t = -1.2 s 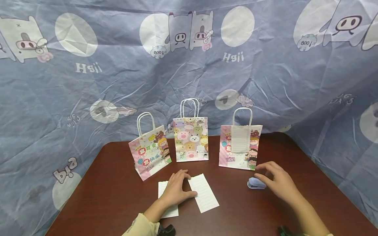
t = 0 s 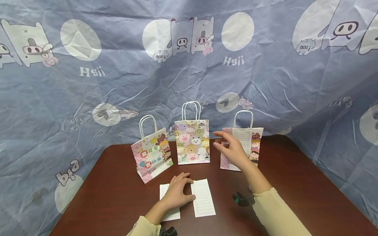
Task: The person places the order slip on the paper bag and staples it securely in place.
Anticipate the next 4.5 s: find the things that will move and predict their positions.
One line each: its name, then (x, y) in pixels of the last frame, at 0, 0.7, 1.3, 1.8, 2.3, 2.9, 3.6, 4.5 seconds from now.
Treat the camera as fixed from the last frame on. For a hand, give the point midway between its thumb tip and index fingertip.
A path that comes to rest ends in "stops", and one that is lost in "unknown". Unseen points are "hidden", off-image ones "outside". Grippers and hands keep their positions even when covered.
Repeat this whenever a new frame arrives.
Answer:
paper gift bag with cartoon animal faces: (193, 142) (193, 142) (193, 142) (193, 142) (190, 143) (190, 145) (192, 150) (197, 158)
left hand: (199, 190) (197, 188) (197, 187) (196, 186) (196, 187) (196, 186) (196, 186) (194, 182)
right hand: (218, 138) (213, 127) (211, 122) (207, 120) (206, 124) (206, 128) (208, 131) (213, 137)

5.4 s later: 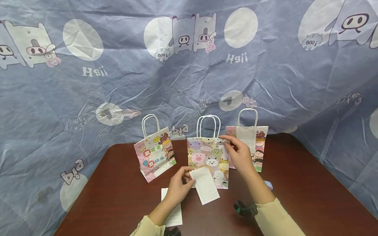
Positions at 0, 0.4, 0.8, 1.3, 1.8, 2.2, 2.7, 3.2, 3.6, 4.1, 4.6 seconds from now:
white lined order slip: (204, 185) (203, 175) (206, 155) (210, 151) (210, 156) stops
left hand: (198, 176) (198, 169) (201, 149) (204, 144) (205, 146) (205, 146) (201, 140) (202, 142) (202, 143) (205, 147) (205, 147)

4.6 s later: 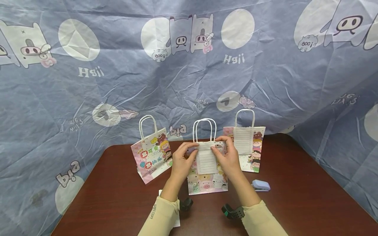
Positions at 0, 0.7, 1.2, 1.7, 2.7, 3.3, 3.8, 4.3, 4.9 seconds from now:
right hand: (219, 144) (218, 144) (218, 144) (219, 144) (235, 147) (249, 159) (258, 165) (262, 169) (264, 175)

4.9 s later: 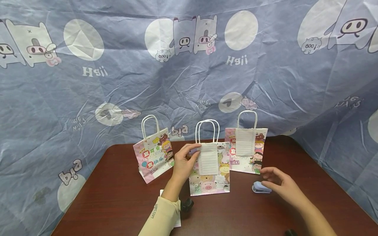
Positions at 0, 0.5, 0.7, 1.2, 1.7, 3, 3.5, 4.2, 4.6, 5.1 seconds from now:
small light blue stapler: (262, 187) (262, 187) (261, 187) (262, 187) (262, 187) (262, 178) (264, 175) (270, 169) (268, 167) (266, 161)
right hand: (266, 177) (265, 183) (265, 184) (265, 185) (265, 186) (267, 176) (270, 173) (276, 164) (270, 165) (268, 165)

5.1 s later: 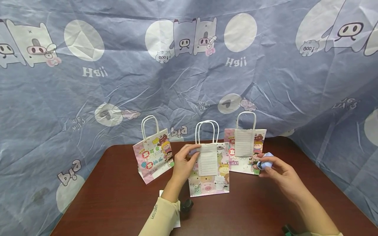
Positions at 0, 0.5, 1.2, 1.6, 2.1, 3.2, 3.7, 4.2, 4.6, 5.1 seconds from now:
small light blue stapler: (265, 161) (260, 160) (251, 153) (246, 151) (238, 150) (219, 145) (210, 144) (206, 144) stops
right hand: (267, 165) (261, 158) (254, 152) (250, 151) (240, 153) (219, 146) (212, 145) (210, 145) stops

